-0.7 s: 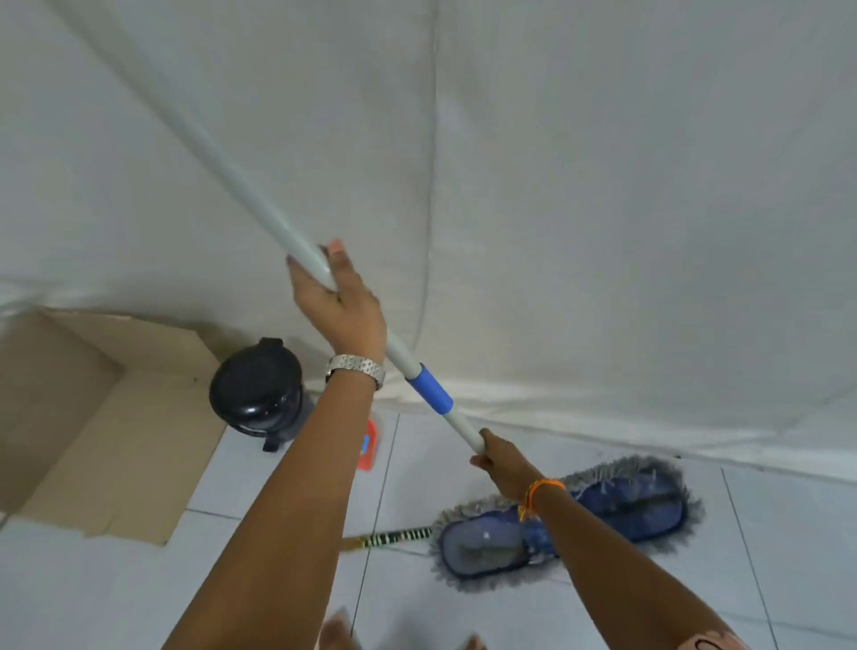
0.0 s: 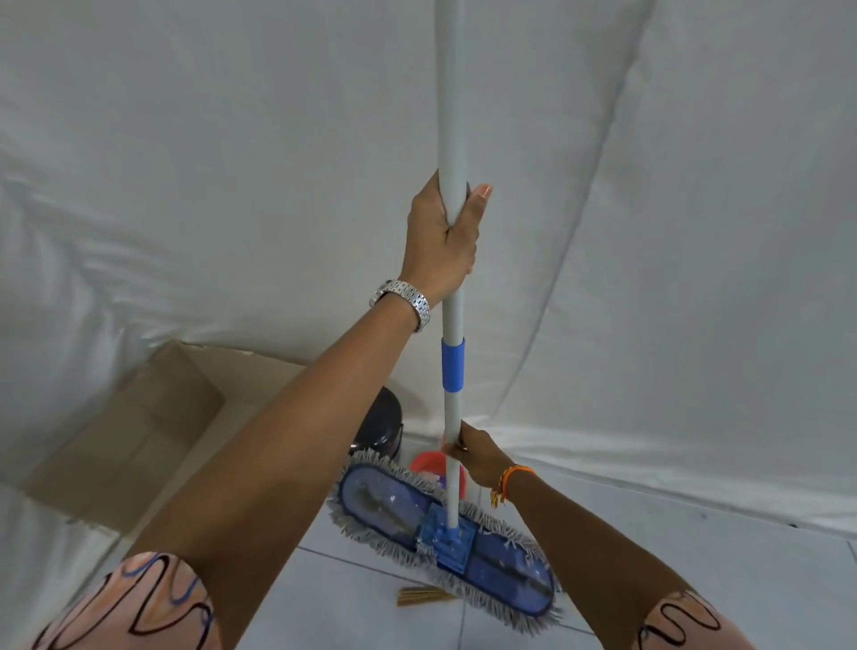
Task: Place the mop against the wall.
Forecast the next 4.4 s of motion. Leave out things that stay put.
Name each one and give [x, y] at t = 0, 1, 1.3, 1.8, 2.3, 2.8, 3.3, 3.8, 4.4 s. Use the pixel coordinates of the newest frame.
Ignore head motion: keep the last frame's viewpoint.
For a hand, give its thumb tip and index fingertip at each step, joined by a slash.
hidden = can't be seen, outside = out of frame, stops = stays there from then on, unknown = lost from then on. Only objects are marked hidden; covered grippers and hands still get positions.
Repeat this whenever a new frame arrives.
blue flat mop with white handle: [453, 365] [175, 311] [138, 298] [147, 293] [172, 315] [186, 322] [196, 324] [188, 309] [275, 441]
left hand: [472, 188]/[454, 211] [167, 163]/[152, 177] [120, 167]/[103, 180] [131, 198]/[124, 209] [164, 249]/[150, 255] [177, 261]/[166, 267] [192, 261]/[185, 269] [209, 263]/[196, 263] [179, 295]/[170, 287]
right hand: [441, 446]/[443, 442] [190, 386]/[195, 384] [162, 361]/[172, 365] [171, 338]/[178, 338] [194, 348]/[198, 347] [204, 353]/[210, 350] [212, 353]/[220, 351] [223, 356]/[233, 353] [228, 389]/[237, 387]

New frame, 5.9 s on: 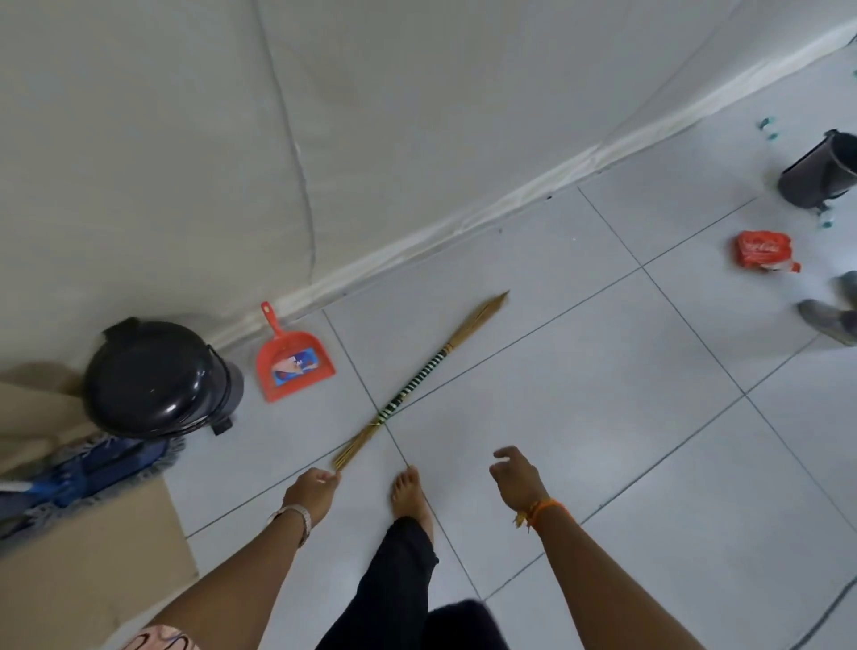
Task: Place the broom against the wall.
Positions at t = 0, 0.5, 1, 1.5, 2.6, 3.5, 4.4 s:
straw broom with striped grip: [418, 379] [418, 379] [407, 393] [407, 395] [236, 462] outside outside
left hand: [337, 476]/[334, 484] [354, 387]/[356, 403] [368, 412]/[372, 429] [356, 426]/[360, 436] [90, 453]/[100, 449] outside outside
right hand: [499, 473]/[499, 463] [471, 374]/[468, 364] [430, 387]/[418, 362] [432, 371]/[418, 368] [316, 473]/[309, 469] outside outside

